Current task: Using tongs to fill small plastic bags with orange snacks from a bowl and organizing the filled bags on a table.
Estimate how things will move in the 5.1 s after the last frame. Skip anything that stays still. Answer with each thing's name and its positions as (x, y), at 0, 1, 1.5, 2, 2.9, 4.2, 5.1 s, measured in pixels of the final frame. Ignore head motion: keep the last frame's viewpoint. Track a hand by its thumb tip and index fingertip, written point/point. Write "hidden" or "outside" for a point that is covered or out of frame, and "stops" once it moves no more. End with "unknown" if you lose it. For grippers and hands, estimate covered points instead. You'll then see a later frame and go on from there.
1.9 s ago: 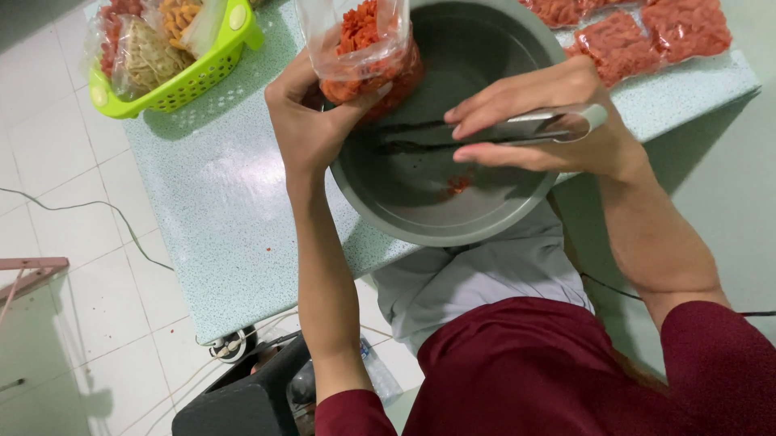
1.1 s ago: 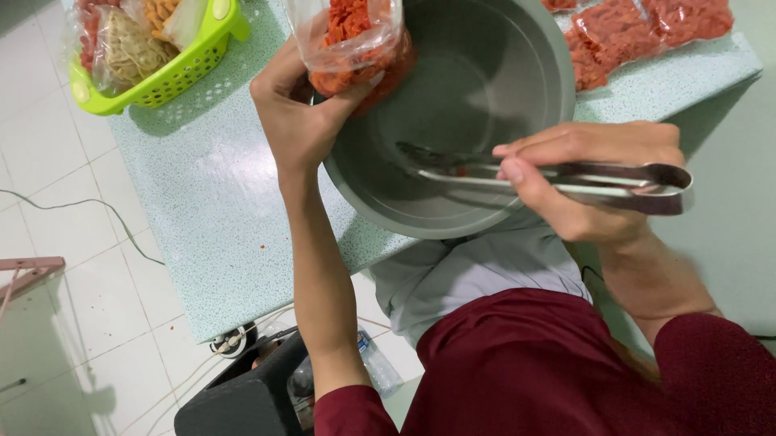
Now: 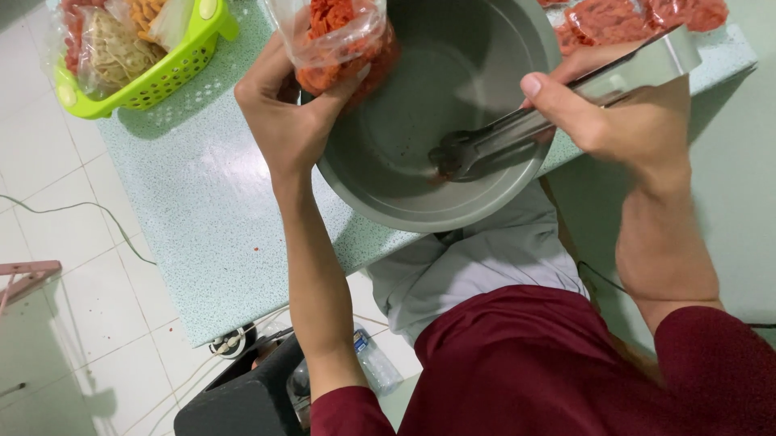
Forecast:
metal tongs: (570, 103) (562, 104) (560, 4) (545, 33) (520, 86) (485, 120) (549, 103)
grey round bowl: (436, 107) (433, 106) (420, 105) (420, 105) (431, 114) stops
clear plastic bag of orange snacks: (343, 51) (341, 54) (366, 58) (348, 56) (346, 55) (343, 52) (339, 52)
left hand: (359, 62)/(341, 45) (357, 62)/(339, 55) (381, 90)/(365, 55) (365, 80)/(348, 45) (364, 71)/(339, 40) (366, 69)/(339, 35) (356, 68)/(333, 45)
right hand: (524, 69)/(536, 99) (529, 70)/(525, 74) outside unknown

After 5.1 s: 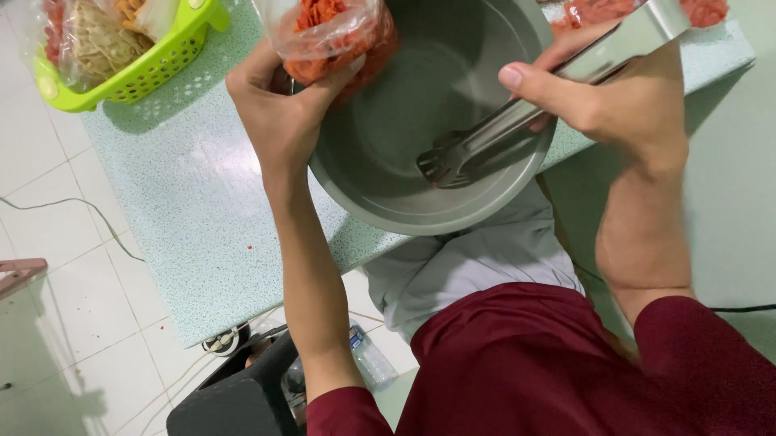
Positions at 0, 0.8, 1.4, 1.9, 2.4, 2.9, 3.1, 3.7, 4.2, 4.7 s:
metal tongs: (552, 97) (523, 115) (587, 7) (595, 36) (512, 123) (557, 105) (499, 112) (280, 184) stops
grey round bowl: (432, 109) (434, 109) (432, 110) (432, 110) (432, 110) (432, 110) (432, 110) (432, 110) (367, 139) (314, 164)
clear plastic bag of orange snacks: (336, 42) (334, 41) (377, 59) (362, 51) (367, 53) (341, 38) (341, 35) (313, 29) (265, 58) (453, 109)
left hand: (354, 59)/(330, 35) (354, 57)/(334, 43) (383, 98)/(370, 52) (373, 85)/(360, 46) (374, 87)/(365, 54) (361, 69)/(343, 35) (361, 64)/(341, 31) (336, 55)/(307, 19) (300, 90)/(261, 78) (427, 158)/(407, 96)
right hand: (503, 62)/(527, 86) (472, 111)/(473, 102) (757, 33)/outside (755, 16)/outside (486, 117)/(499, 109) (508, 92)/(526, 92) (470, 110)/(482, 98) (507, 220)/(481, 105) (454, 122)/(457, 57) (491, 192)/outside

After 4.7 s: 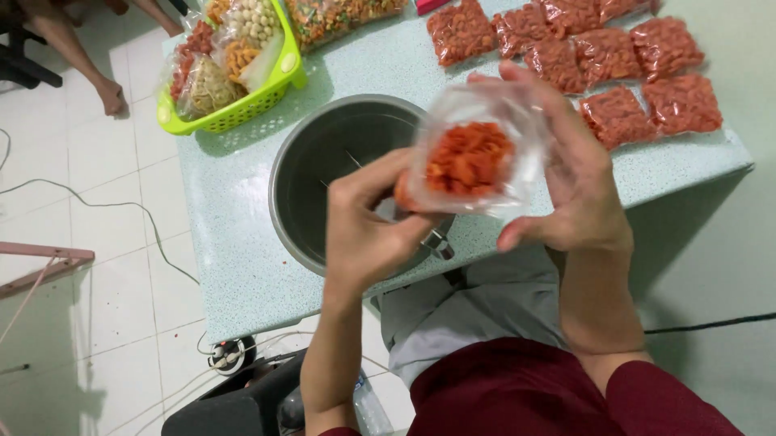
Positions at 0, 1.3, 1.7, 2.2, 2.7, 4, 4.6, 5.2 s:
grey round bowl: (361, 188) (354, 185) (302, 187) stops
clear plastic bag of orange snacks: (470, 160) (537, 84) (491, 70) (458, 105) (454, 125) (456, 136) (462, 136) (452, 111)
left hand: (448, 194)/(438, 147) (508, 200)/(464, 148) (463, 183)/(402, 137) (471, 114)/(449, 89) (461, 111)/(459, 97) (469, 115)/(470, 108) (475, 118)/(477, 113) (449, 104)/(453, 83)
right hand: (493, 224)/(507, 78) (538, 45)/(554, 27) (487, 34)/(492, 18) (451, 69)/(454, 58) (448, 75)/(449, 65) (508, 46)/outside (504, 33)/outside (456, 69)/(467, 50)

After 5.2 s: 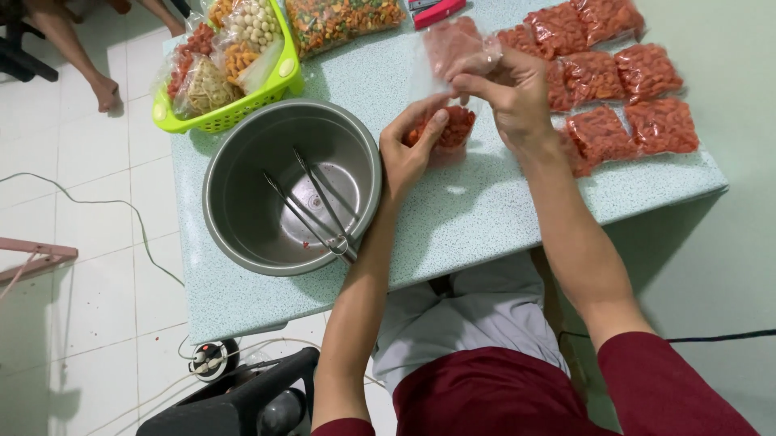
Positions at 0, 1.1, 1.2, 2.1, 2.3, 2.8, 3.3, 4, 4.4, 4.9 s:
clear plastic bag of orange snacks: (444, 124) (449, 106) (445, 103) (417, 94) (428, 87) (435, 86) (443, 83) (447, 90) (445, 97) (455, 105)
left hand: (442, 116)/(446, 97) (461, 134)/(437, 96) (454, 133)/(432, 95) (431, 116)/(404, 85) (446, 118)/(416, 84) (444, 120)/(420, 89) (445, 124)/(420, 95) (451, 128)/(429, 92) (449, 132)/(431, 97) (459, 136)/(442, 102)
right hand: (450, 83)/(460, 67) (445, 112)/(450, 54) (439, 121)/(439, 60) (431, 109)/(416, 72) (438, 97)/(443, 79) (446, 124)/(434, 62) (446, 127)/(437, 68) (451, 125)/(444, 73) (449, 121)/(445, 83) (443, 113)/(439, 84)

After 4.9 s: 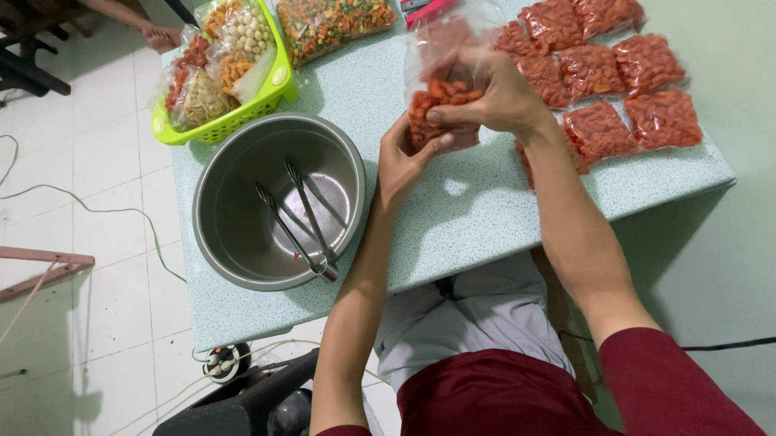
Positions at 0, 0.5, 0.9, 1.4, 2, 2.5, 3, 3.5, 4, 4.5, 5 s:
clear plastic bag of orange snacks: (445, 109) (442, 116) (451, 114) (453, 118) (456, 125) (465, 135) (468, 137) (461, 127) (464, 125) (461, 128) (440, 120)
left hand: (450, 140)/(434, 106) (442, 133)/(433, 103) (445, 136)/(431, 101) (442, 133)/(436, 112) (461, 154)/(445, 116) (468, 162)/(457, 119) (471, 163)/(460, 120) (466, 156)/(456, 119) (470, 157)/(456, 117) (469, 156)/(456, 119) (453, 139)/(436, 105)
right hand: (433, 118)/(428, 89) (436, 110)/(444, 93) (441, 85)/(441, 86) (440, 76)/(441, 86) (453, 85)/(450, 70) (478, 58)/(479, 60) (478, 58)/(487, 16) (483, 65)/outside (459, 89)/(460, 88) (460, 88)/(460, 85) (440, 100)/(432, 78)

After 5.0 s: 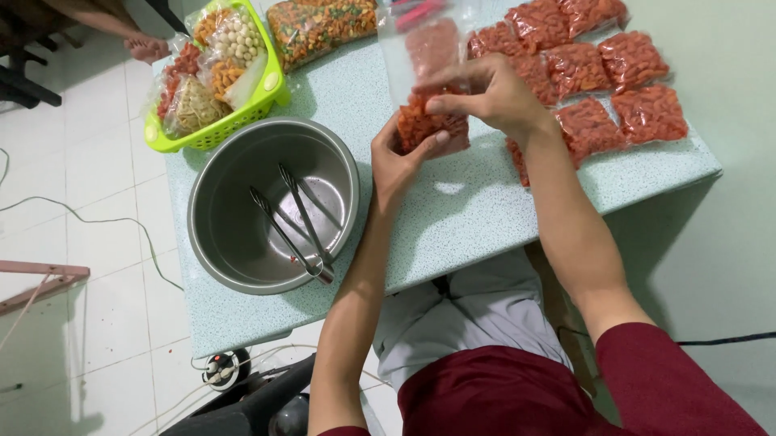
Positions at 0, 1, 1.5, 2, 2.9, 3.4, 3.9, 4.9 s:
clear plastic bag of orange snacks: (432, 119) (429, 121) (426, 120) (432, 125) (422, 116) (413, 108) (411, 126) (411, 133)
closed packet of orange snacks: (434, 48) (434, 48) (434, 48) (434, 48) (434, 48) (434, 48) (428, 65) (404, 62)
left hand: (445, 137)/(428, 105) (444, 140)/(423, 110) (440, 133)/(419, 103) (445, 137)/(428, 112) (432, 130)/(375, 83) (415, 118)/(404, 112) (412, 127)/(399, 142) (431, 121)/(364, 82)
right hand: (430, 99)/(422, 78) (430, 76)/(411, 85) (465, 69)/(457, 5) (496, 48)/(522, 6) (429, 148)/(405, 97) (426, 101)/(424, 71) (440, 46)/(451, 57) (392, 77)/(391, 64)

